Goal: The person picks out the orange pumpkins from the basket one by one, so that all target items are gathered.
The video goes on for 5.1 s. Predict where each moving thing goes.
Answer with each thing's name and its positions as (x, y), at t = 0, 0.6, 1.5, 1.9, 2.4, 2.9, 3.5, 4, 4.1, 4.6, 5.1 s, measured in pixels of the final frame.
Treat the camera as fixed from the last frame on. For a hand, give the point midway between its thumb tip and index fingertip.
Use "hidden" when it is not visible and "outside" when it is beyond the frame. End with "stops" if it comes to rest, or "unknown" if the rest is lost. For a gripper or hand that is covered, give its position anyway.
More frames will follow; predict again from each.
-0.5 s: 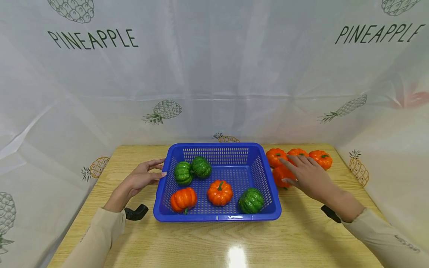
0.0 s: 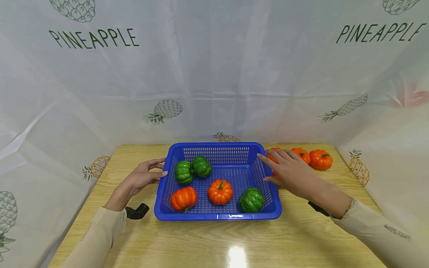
orange toy pumpkin: (221, 192) (221, 192) (219, 195) (218, 195) (219, 191) (230, 181) (259, 174) (282, 171) (286, 172) (301, 170) (312, 173)
right hand: (265, 169) (233, 180) (215, 197) (218, 198) (219, 194) (231, 184) (261, 176) (284, 173) (288, 173) (306, 174) (314, 176)

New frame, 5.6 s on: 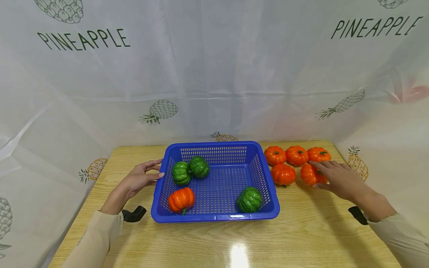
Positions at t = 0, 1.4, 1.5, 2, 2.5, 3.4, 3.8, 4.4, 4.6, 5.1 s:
right hand: (317, 177) (305, 177) (303, 175) (291, 168) (255, 169) (204, 195) (193, 203) (180, 203) stops

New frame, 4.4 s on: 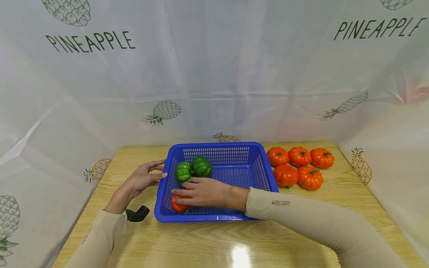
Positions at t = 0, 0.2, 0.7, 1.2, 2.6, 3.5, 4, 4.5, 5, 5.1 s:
orange toy pumpkin: (182, 201) (182, 201) (185, 200) (200, 188) (267, 168) (310, 163) (328, 167) (334, 168) (341, 172) (342, 174)
right hand: (182, 203) (179, 205) (181, 202) (201, 187) (271, 171) (313, 169) (332, 170) (345, 172) (350, 176) (351, 177)

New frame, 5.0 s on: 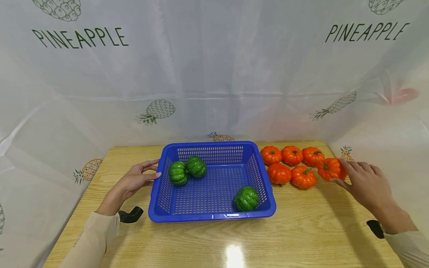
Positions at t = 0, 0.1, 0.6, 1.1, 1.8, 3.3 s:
orange toy pumpkin: (332, 170) (332, 171) (327, 176) stops

